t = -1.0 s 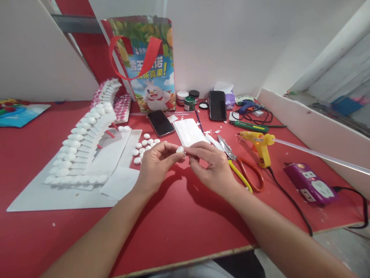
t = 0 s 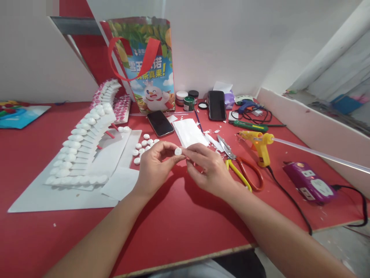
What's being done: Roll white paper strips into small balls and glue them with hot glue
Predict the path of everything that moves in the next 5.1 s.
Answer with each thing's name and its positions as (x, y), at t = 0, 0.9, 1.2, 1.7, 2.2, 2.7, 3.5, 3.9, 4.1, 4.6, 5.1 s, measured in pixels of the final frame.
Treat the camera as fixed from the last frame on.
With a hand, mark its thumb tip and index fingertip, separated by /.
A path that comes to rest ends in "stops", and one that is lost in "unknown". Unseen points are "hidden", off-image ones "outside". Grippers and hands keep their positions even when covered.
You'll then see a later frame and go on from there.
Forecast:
small white paper ball: (178, 152) (178, 153) (180, 154) (182, 156) (186, 157) (183, 156) (185, 150) (183, 149) (183, 150) (179, 145) (180, 146)
left hand: (185, 154)/(177, 152) (181, 154)/(176, 156) (184, 156)/(178, 156) (183, 155)/(180, 155) (186, 158)/(187, 157) (187, 158)/(184, 154) (188, 156)/(188, 145) (183, 151)/(186, 145) (184, 153)/(187, 147) (179, 146)/(179, 144) (181, 146)/(183, 146)
right hand: (190, 161)/(177, 152) (189, 162)/(179, 156) (188, 151)/(195, 160) (179, 157)/(184, 159) (181, 160)/(186, 161) (188, 154)/(189, 158) (186, 153)/(189, 154) (184, 153)/(187, 150) (187, 149)/(188, 151) (226, 147)/(225, 151) (231, 169)/(232, 158)

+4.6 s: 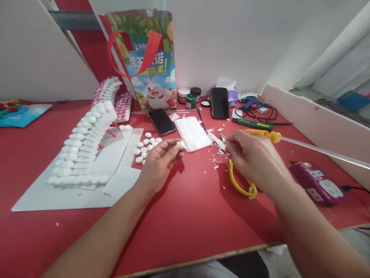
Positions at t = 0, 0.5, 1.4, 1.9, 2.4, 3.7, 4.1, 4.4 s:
small white paper ball: (181, 144) (182, 146) (182, 146) (185, 149) (187, 151) (192, 151) (191, 152) (190, 153)
scissors with yellow and red handles: (233, 162) (234, 157) (240, 156) (210, 165) (210, 167) (214, 169) (211, 168) (211, 168)
left hand: (181, 146)/(181, 143) (183, 146)/(185, 145) (182, 147)/(182, 147) (187, 152)/(186, 152) (190, 156)/(189, 155) (192, 155)/(189, 149) (192, 157)/(188, 151) (193, 156)/(187, 153)
right hand: (229, 146)/(229, 151) (235, 169)/(235, 157) (225, 170)/(233, 153) (197, 184)/(207, 158) (198, 183)/(209, 160) (199, 187)/(212, 162) (197, 185)/(210, 162) (197, 183)/(208, 162)

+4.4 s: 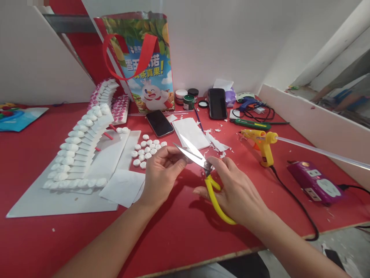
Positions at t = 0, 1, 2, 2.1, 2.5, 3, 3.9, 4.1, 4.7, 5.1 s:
small white paper ball: (188, 155) (191, 152) (188, 155) (187, 155) (187, 154) (188, 159) (192, 162) (190, 160) (190, 160) (183, 152)
scissors with yellow and red handles: (209, 170) (220, 164) (240, 162) stops
left hand: (190, 158)/(185, 155) (193, 155)/(188, 151) (190, 158)/(191, 152) (189, 158)/(192, 152) (187, 158)/(190, 153) (191, 161)/(188, 160) (191, 164)/(196, 160) (191, 163)/(194, 161) (191, 161)/(194, 157) (184, 153)/(185, 146)
right hand: (195, 185)/(206, 164) (209, 170)/(217, 166) (191, 153)/(194, 150) (187, 151)/(192, 154) (206, 152)/(204, 152) (195, 159)/(187, 161) (186, 167)/(196, 170) (190, 155)/(193, 167) (190, 154)/(196, 166) (197, 148)/(203, 154)

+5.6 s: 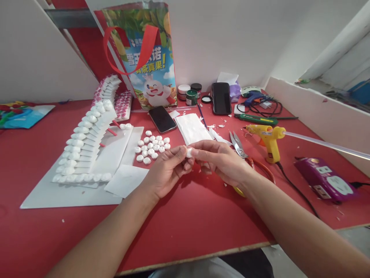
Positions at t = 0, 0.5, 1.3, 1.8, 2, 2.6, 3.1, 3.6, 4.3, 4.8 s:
small white paper ball: (189, 153) (191, 154) (191, 151) (192, 153) (192, 154) (190, 150) (190, 153) (159, 135) hidden hidden
left hand: (191, 148)/(191, 158) (195, 146)/(192, 159) (191, 148)/(188, 147) (193, 152)/(191, 151) (193, 152)/(193, 151) (192, 151)/(192, 152) (193, 153)/(192, 158) (168, 138)/(165, 138) (169, 149)/(174, 147) (169, 148)/(172, 149)
right hand: (190, 152)/(188, 152) (195, 149)/(192, 142) (191, 150)/(194, 150) (192, 153)/(194, 156) (191, 152)/(195, 156) (194, 154)/(189, 146) (194, 154)/(187, 152) (199, 149)/(191, 143) (199, 154)/(190, 146) (185, 193)/(193, 159)

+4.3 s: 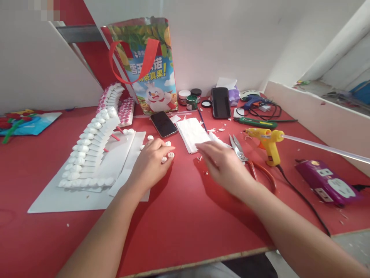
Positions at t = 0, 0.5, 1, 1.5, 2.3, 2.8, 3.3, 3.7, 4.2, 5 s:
single white tissue sheet: hidden hidden hidden hidden hidden hidden hidden (194, 132) (199, 132) (160, 146)
left hand: (171, 153)/(175, 151) (171, 152)/(173, 153) (171, 147)/(170, 155) (175, 148)/(173, 154) (170, 151)/(181, 149) (173, 151)/(181, 150) (173, 151)/(180, 150) (174, 152)/(182, 151) (181, 149)/(172, 131) (145, 140)/(156, 121)
right hand: (199, 158)/(191, 150) (186, 197)/(193, 162) (214, 196)/(206, 177) (235, 184)/(222, 169) (197, 149)/(199, 141) (194, 150)/(196, 146) (193, 148)/(197, 145) (200, 144)/(199, 148) (210, 130)/(210, 131) (188, 180)/(193, 157)

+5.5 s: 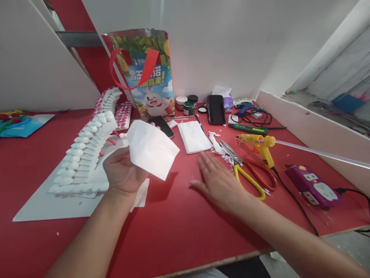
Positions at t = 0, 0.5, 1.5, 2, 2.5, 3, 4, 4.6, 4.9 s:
single white tissue sheet: (153, 149) (150, 146) (140, 144) (146, 146) (189, 167) (198, 173) (201, 177) (197, 175) (194, 171)
left hand: (133, 144)/(142, 127) (128, 144)/(134, 129) (118, 141)/(124, 134) (123, 145)/(124, 133) (170, 162)/(172, 157) (183, 161)/(184, 160) (177, 158)/(187, 161) (186, 165)/(191, 164) (179, 165)/(187, 159)
right hand: (187, 184)/(197, 160) (190, 184)/(193, 164) (170, 199)/(182, 167) (177, 198)/(189, 166) (189, 150)/(189, 155) (192, 163)/(191, 158) (201, 162)/(192, 164) (189, 168)/(192, 164) (194, 164)/(190, 160)

